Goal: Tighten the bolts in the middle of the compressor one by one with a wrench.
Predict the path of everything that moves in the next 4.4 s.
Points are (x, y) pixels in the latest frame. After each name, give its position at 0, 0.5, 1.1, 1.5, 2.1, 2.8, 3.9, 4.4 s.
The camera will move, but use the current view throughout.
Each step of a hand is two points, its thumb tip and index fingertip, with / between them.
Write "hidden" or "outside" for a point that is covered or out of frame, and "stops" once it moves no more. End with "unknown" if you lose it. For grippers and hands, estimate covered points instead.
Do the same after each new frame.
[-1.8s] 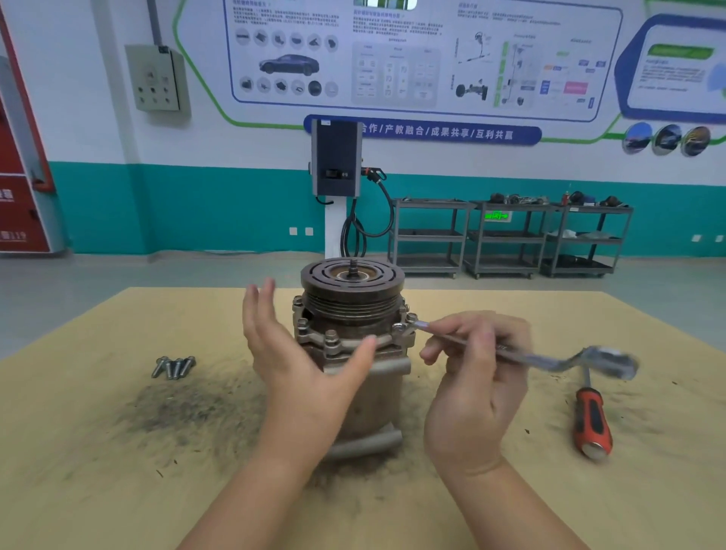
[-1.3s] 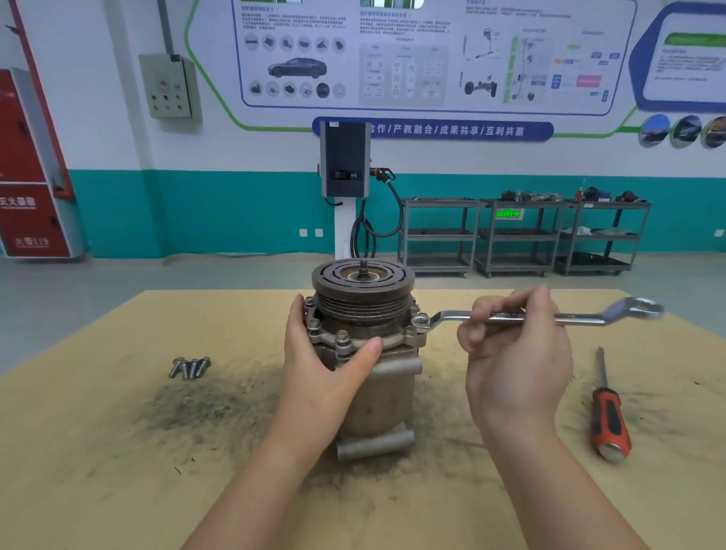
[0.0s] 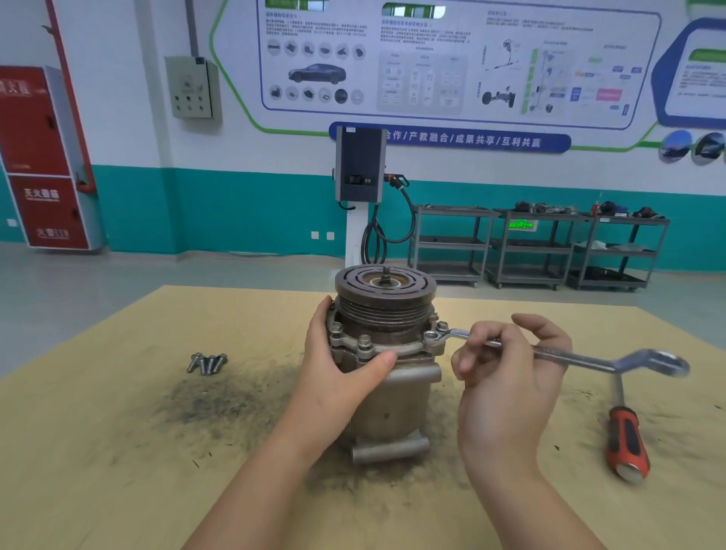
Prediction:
silver offset ring wrench: (542, 353) (552, 345) (506, 379) (534, 334) (532, 357) (526, 331) (577, 344) (517, 333)
left hand: (393, 353)/(337, 292) (395, 355)/(339, 292) (394, 356)/(329, 285) (394, 355)/(330, 286) (392, 353)/(331, 288) (399, 354)/(337, 284) (445, 362)/(331, 296) (452, 374)/(338, 272)
right hand: (503, 330)/(522, 318) (510, 329)/(530, 312) (471, 337)/(477, 324) (496, 326)/(509, 305) (481, 323)/(501, 303) (497, 323)/(512, 315) (526, 321)/(551, 310) (485, 325)/(500, 315)

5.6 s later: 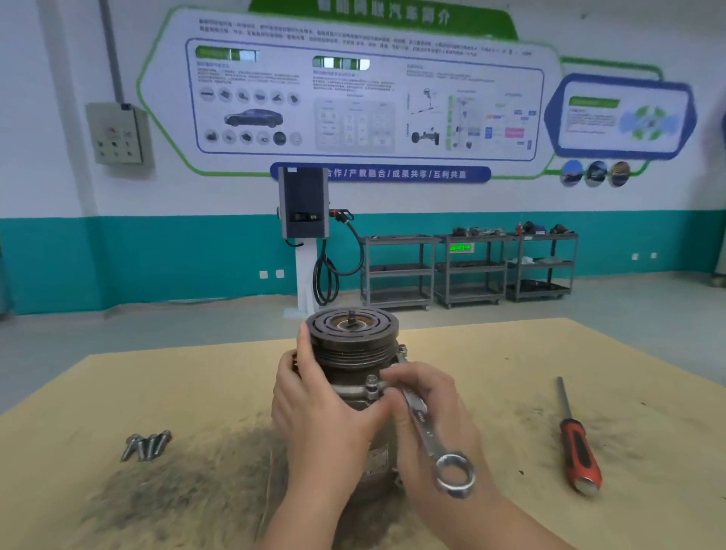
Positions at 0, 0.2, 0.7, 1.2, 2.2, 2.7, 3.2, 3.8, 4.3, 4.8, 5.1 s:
silver offset ring wrench: (419, 417) (476, 364) (453, 328) (472, 419) (464, 337) (464, 440) (446, 368) (458, 346) (338, 438) (476, 356) (467, 355)
left hand: (386, 389)/(301, 325) (400, 393)/(304, 326) (405, 398)/(311, 326) (388, 397)/(304, 333) (385, 401)/(287, 335) (392, 401)/(280, 339) (381, 394)/(283, 335) (377, 395)/(282, 332) (345, 407)/(290, 351) (370, 403)/(311, 348) (371, 406)/(296, 345)
right hand: (380, 392)/(381, 375) (412, 337)/(419, 342) (435, 319)/(446, 310) (437, 393)/(436, 391) (451, 336)/(454, 322) (418, 401)/(408, 397) (410, 346)/(390, 352) (449, 339)/(448, 331) (323, 416)/(334, 404) (462, 336)/(453, 339) (452, 344)/(451, 339)

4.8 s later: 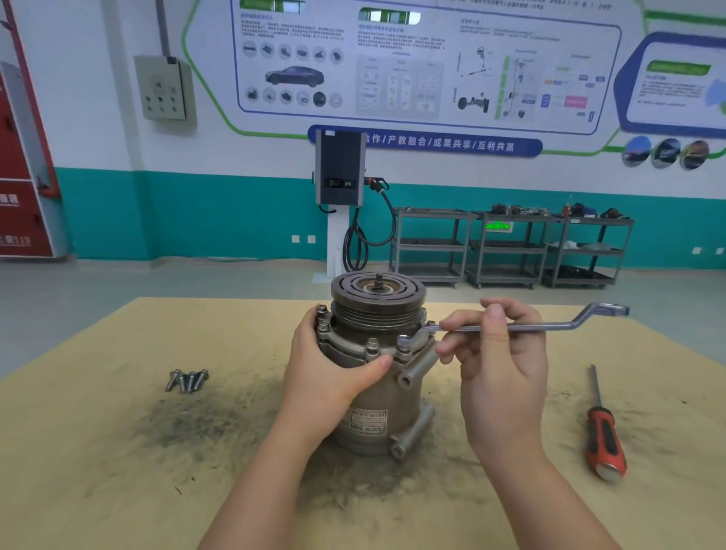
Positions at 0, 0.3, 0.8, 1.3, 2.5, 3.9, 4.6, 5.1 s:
silver offset ring wrench: (510, 328) (499, 328) (442, 383) (419, 370) (407, 415) (354, 403) (510, 341) (490, 330)
left hand: (396, 364)/(341, 306) (396, 366)/(327, 303) (400, 367)/(317, 303) (401, 371)/(319, 300) (400, 382)/(322, 302) (360, 382)/(310, 315) (398, 374)/(316, 301) (403, 378)/(322, 301)
right hand: (497, 307)/(488, 309) (485, 315)/(485, 310) (409, 356)/(397, 347) (409, 350)/(399, 336) (386, 376)/(381, 379) (338, 384)/(347, 383) (489, 330)/(479, 330) (469, 319)/(468, 308)

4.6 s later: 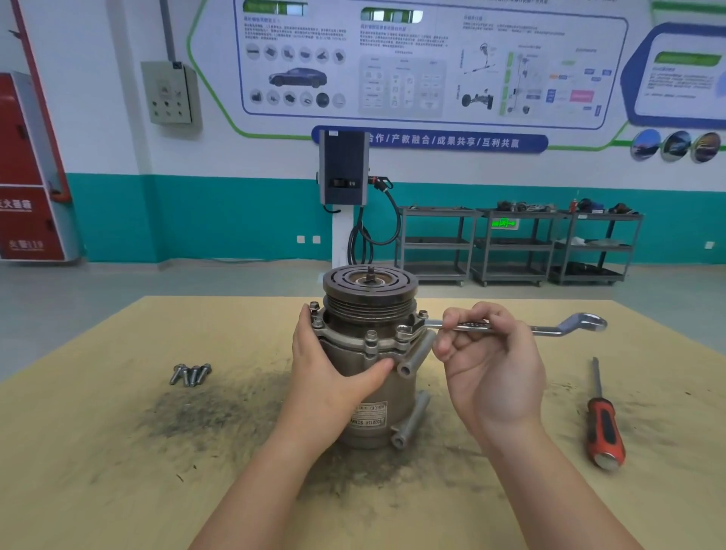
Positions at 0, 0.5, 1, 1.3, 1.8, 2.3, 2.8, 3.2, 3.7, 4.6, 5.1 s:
silver offset ring wrench: (503, 328) (484, 318) (517, 316) (491, 318) (395, 391) (502, 329) (494, 321) (490, 320) (362, 391) (486, 349) (536, 320)
left hand: (393, 363)/(313, 293) (397, 366)/(318, 293) (393, 366)/(315, 294) (394, 364)/(316, 292) (386, 367)/(309, 298) (394, 363)/(315, 292) (395, 364)/(315, 292) (393, 365)/(314, 292) (378, 358)/(310, 294) (400, 364)/(315, 294) (409, 359)/(312, 300)
right hand: (482, 317)/(471, 317) (463, 308)/(462, 297) (509, 303)/(518, 288) (481, 306)/(491, 295) (368, 363)/(376, 353) (487, 316)/(484, 303) (484, 309)/(480, 298) (481, 307)/(477, 302) (354, 368)/(360, 356) (455, 319)/(442, 318) (529, 294)/(514, 301)

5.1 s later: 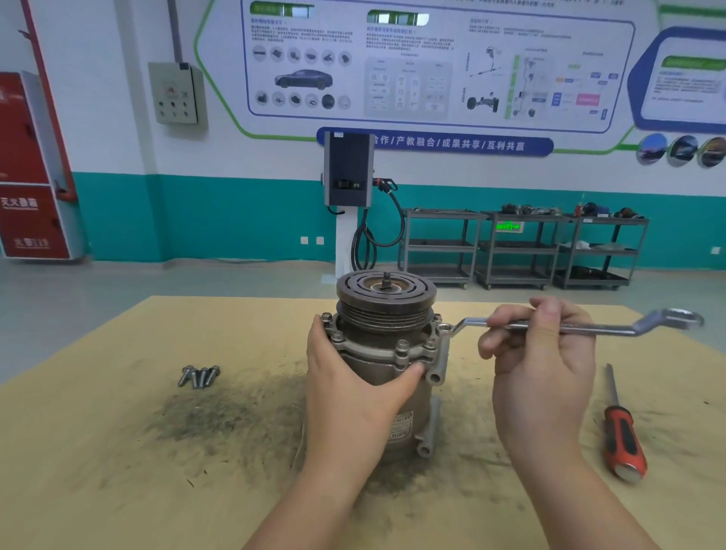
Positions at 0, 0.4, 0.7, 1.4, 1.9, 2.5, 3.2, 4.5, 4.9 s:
silver offset ring wrench: (561, 328) (523, 323) (550, 336) (430, 392) (540, 326) (423, 396) (537, 339) (459, 389) (547, 332)
left hand: (427, 365)/(326, 303) (326, 313)/(329, 313) (326, 319)/(335, 313) (316, 318)/(330, 311) (320, 319)/(329, 316) (324, 318)/(328, 318) (314, 317)/(328, 312) (318, 317)/(326, 311) (325, 317)/(327, 317)
right hand: (554, 300)/(539, 307) (519, 302)/(508, 305) (537, 310)/(526, 319) (397, 367)/(405, 355) (519, 312)/(504, 322) (395, 373)/(399, 358) (518, 321)/(495, 328) (423, 356)/(412, 358) (530, 310)/(503, 317)

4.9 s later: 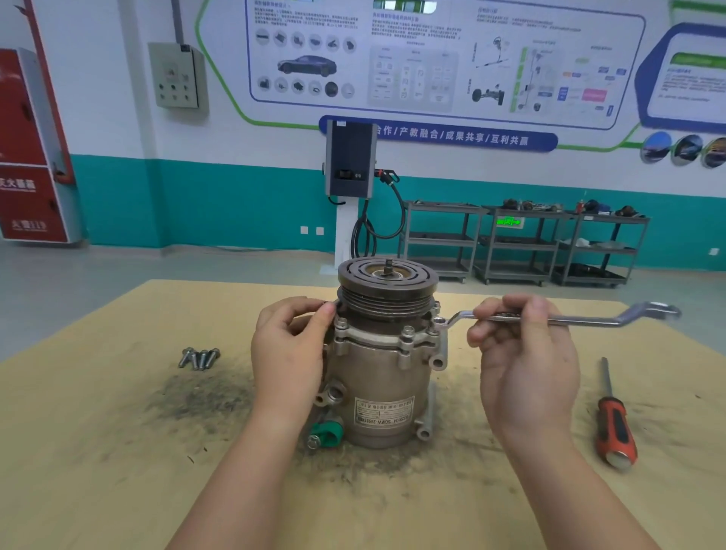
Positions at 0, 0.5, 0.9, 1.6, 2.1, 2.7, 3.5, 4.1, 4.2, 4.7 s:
silver offset ring wrench: (547, 320) (523, 357) (551, 331) (482, 376) (524, 321) (462, 398) (523, 320) (550, 350) (533, 332) (549, 319)
left hand: (327, 301)/(328, 301) (330, 300)/(325, 301) (323, 300)/(332, 295) (318, 298)/(326, 293) (414, 349)/(341, 296) (419, 352)/(336, 304) (433, 365)/(335, 302) (439, 352)/(393, 289) (425, 346)/(426, 323) (447, 354)/(347, 274)
right hand: (530, 298)/(504, 304) (490, 317)/(459, 326) (514, 296)/(484, 309) (447, 329)/(436, 333) (500, 295)/(493, 300) (422, 338)/(417, 344) (489, 313)/(496, 300) (488, 310)/(470, 319) (492, 301)/(477, 307) (524, 297)/(540, 288)

